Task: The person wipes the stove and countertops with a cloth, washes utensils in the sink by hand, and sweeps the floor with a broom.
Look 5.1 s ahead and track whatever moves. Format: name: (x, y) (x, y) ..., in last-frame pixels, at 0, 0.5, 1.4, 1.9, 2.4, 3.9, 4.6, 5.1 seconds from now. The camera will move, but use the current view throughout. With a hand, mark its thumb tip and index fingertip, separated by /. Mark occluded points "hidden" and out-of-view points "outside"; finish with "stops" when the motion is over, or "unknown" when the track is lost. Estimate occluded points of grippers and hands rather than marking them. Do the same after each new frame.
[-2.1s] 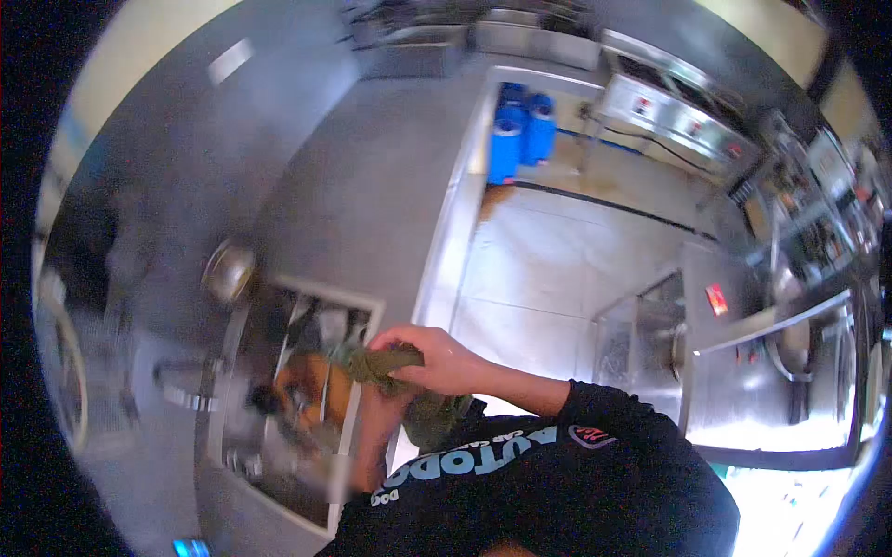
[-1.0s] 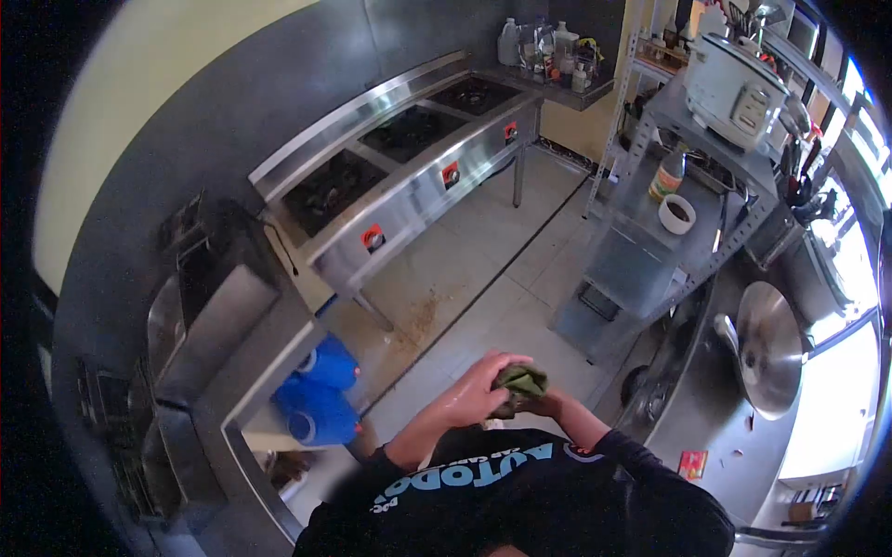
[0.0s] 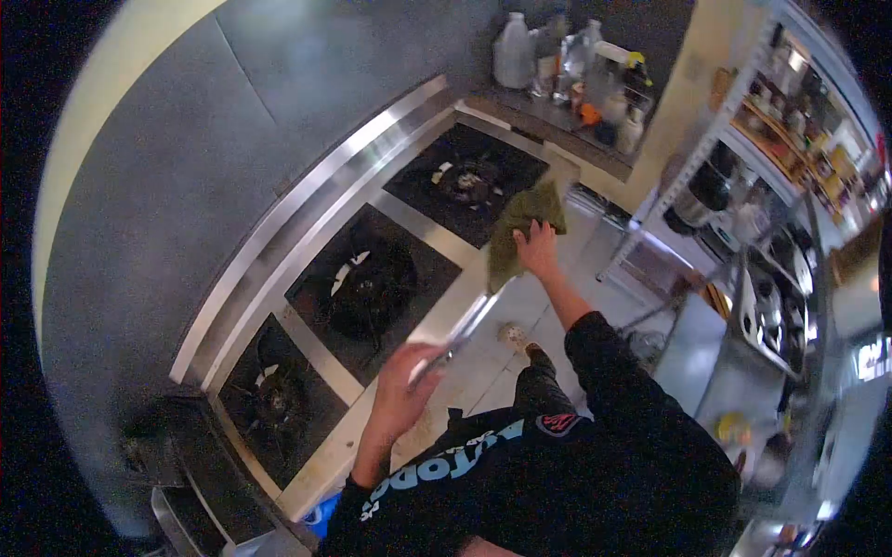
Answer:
olive green cloth: (524, 228) (542, 144) (359, 192) (459, 111) (394, 119) (260, 291) (296, 257) (210, 371)
left hand: (440, 375)/(440, 352) (398, 266)/(395, 261) (435, 282)/(426, 280) (435, 286)/(426, 284) (426, 272)/(422, 271) (391, 464)/(380, 464) (405, 448)/(397, 445) (344, 541)/(339, 538)
right hand: (515, 234)/(529, 222) (535, 150)/(519, 132) (359, 224)/(340, 222) (466, 107)/(462, 102) (368, 135)/(370, 121) (268, 283)/(262, 288) (290, 252)/(290, 253) (214, 368)/(214, 365)

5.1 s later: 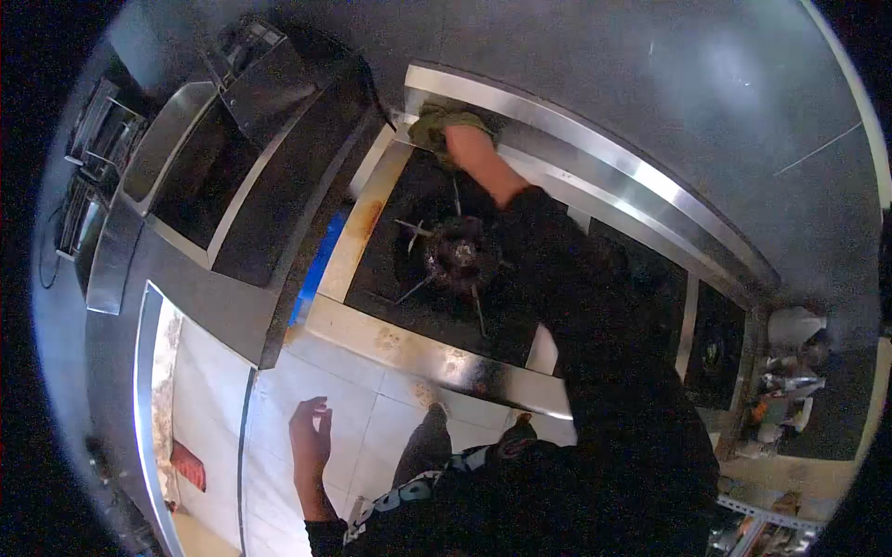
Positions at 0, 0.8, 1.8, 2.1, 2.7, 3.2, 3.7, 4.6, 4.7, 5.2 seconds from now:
olive green cloth: (442, 130) (396, 135) (498, 171) (446, 150) (575, 239) (561, 307) (565, 277) (580, 393) (552, 386) (334, 329)
left hand: (327, 413)/(325, 404) (317, 426)/(315, 419) (351, 428)/(350, 422) (343, 426)/(341, 420) (364, 393)/(363, 385) (374, 427)/(374, 421) (361, 444)/(362, 438) (349, 441)/(349, 432) (336, 440)/(337, 430) (302, 457)/(300, 448)
right hand: (451, 137)/(452, 133) (420, 142)/(408, 135) (512, 173)/(509, 169) (468, 154)/(459, 145) (573, 246)/(575, 237) (551, 320)/(556, 310) (554, 296)/(556, 287) (574, 412)/(591, 397) (531, 416)/(544, 397) (356, 359)/(334, 337)

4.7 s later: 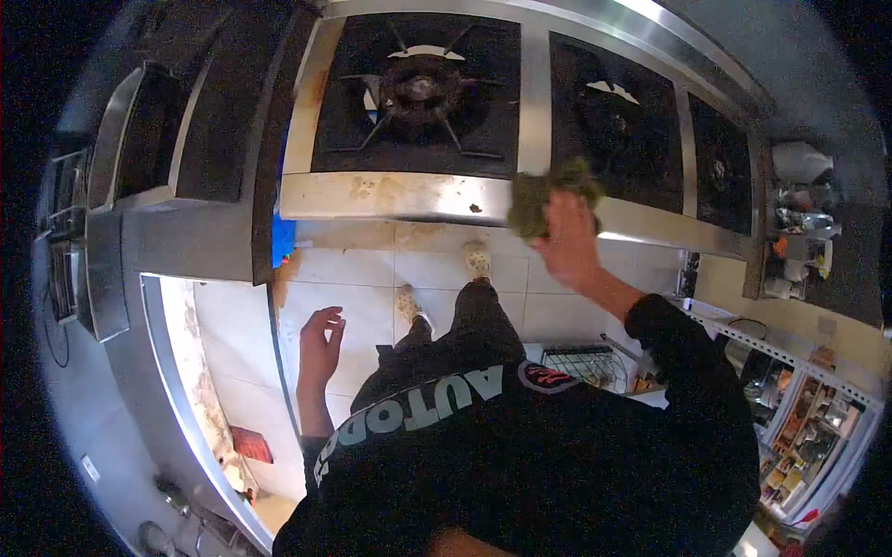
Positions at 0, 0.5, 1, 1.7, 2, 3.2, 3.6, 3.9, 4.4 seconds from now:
olive green cloth: (552, 199) (303, 197) (325, 203) (467, 227) (303, 229) (316, 192) (371, 185) (290, 164) (312, 158)
left hand: (341, 323)/(340, 311) (315, 358)/(311, 349) (321, 365)/(316, 357) (332, 354)/(325, 345) (321, 373)/(314, 363) (336, 192)/(314, 172) (392, 215)/(373, 187) (294, 194)/(279, 180) (311, 135)/(301, 104)
right hand: (539, 239)/(547, 213) (335, 221)/(306, 204) (345, 246)/(317, 197) (483, 235)/(454, 198) (310, 236)/(283, 202) (355, 211)/(338, 180) (427, 223)/(404, 187) (299, 221)/(282, 186) (439, 223)/(424, 209)

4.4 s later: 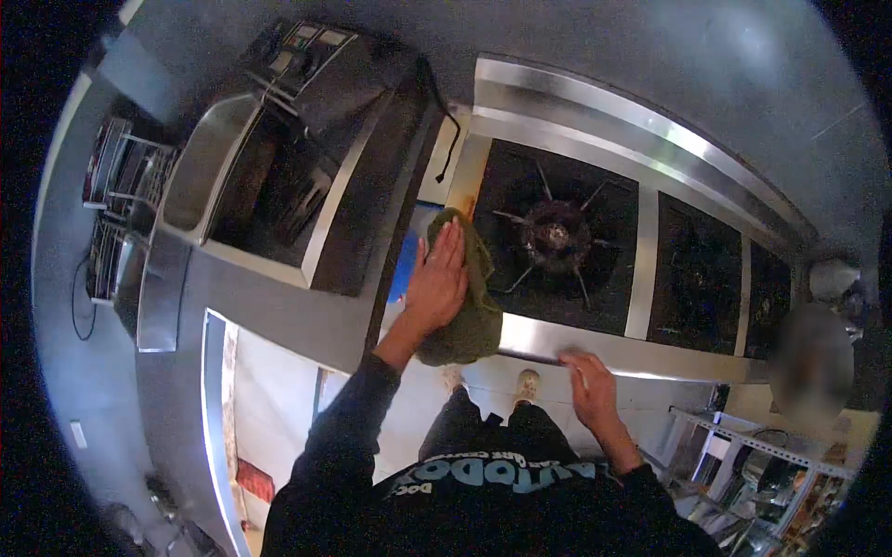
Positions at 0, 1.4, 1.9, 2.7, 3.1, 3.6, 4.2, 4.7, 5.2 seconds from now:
olive green cloth: (463, 290) (487, 187) (468, 251) (480, 213) (485, 188) (489, 172) (488, 164) (444, 303) (447, 287)
left hand: (464, 267)/(458, 232) (495, 154)/(497, 125) (472, 241)/(471, 208) (470, 190)/(473, 183) (472, 178)/(478, 166) (483, 144)/(488, 134) (482, 137)/(486, 132) (431, 313)/(433, 307) (436, 214)/(434, 188)
right hand: (573, 374)/(562, 361) (592, 337)/(595, 338) stops

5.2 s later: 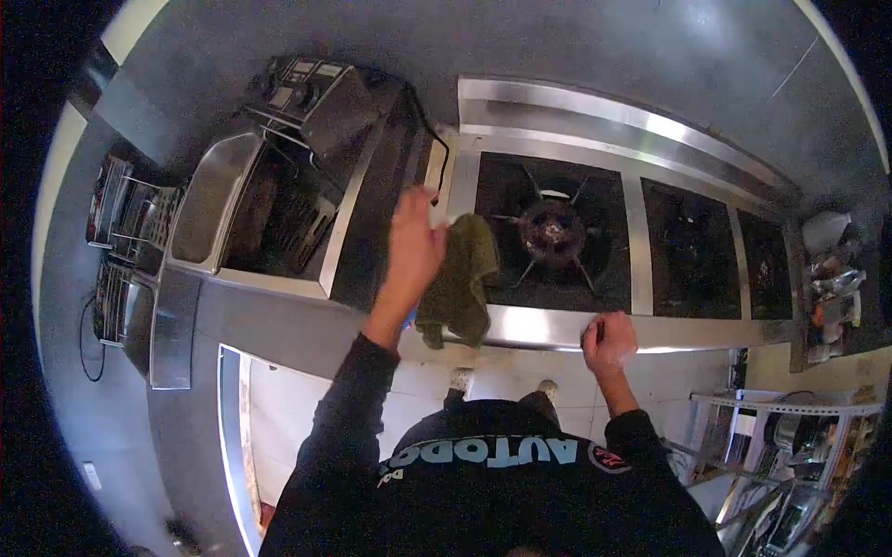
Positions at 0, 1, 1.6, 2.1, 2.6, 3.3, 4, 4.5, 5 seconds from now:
olive green cloth: (459, 281) (483, 177) (489, 155) (450, 222) (550, 116) (661, 165) (505, 139) (649, 167) (448, 142)
left hand: (440, 216)/(436, 192) (482, 181)/(474, 157) (496, 162)/(511, 137) (440, 211)/(435, 204) (558, 103)/(553, 77) (657, 176)/(671, 165) (492, 142)/(509, 129) (639, 168)/(654, 167) (435, 151)/(446, 137)

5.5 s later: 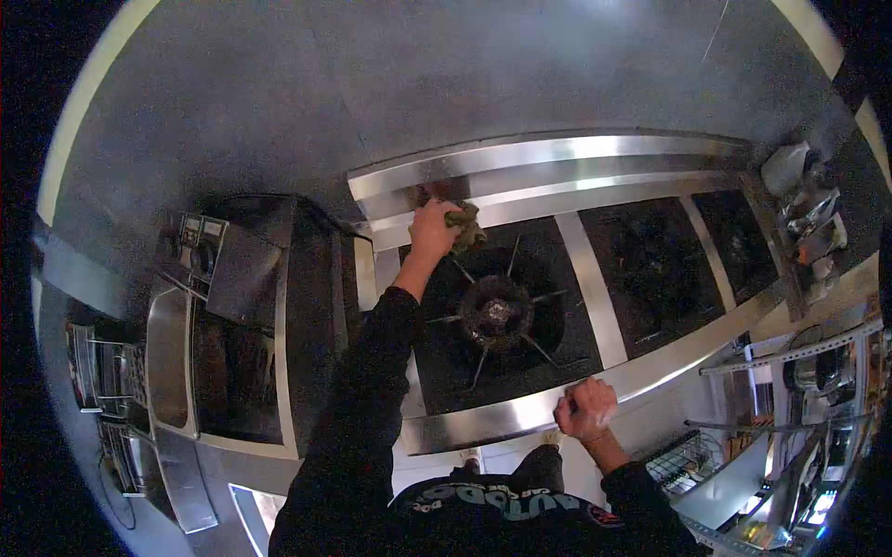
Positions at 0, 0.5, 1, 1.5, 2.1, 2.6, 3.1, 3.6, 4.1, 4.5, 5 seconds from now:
olive green cloth: (461, 227) (468, 225) (361, 283) (399, 292) (442, 475) (471, 429) (658, 365) (585, 233) (621, 381) (658, 390) (493, 441)
left hand: (455, 230)/(456, 214) (465, 228)/(462, 211) (357, 272)/(352, 258) (402, 297)/(395, 273) (440, 480)/(441, 464) (378, 464)/(347, 422) (418, 433)/(416, 420) (467, 506)/(462, 499) (441, 511)/(438, 501) (418, 526)/(416, 516) (431, 530)/(429, 521)
right hand: (566, 399)/(575, 397) (563, 397)/(574, 393) (565, 399)/(574, 397) (563, 400)/(570, 398) (508, 459)/(516, 446) (487, 448)/(484, 423) (666, 373)/(661, 349) (599, 215)/(591, 204) (619, 390)/(610, 379) (686, 378)/(692, 369) (491, 460)/(501, 451)

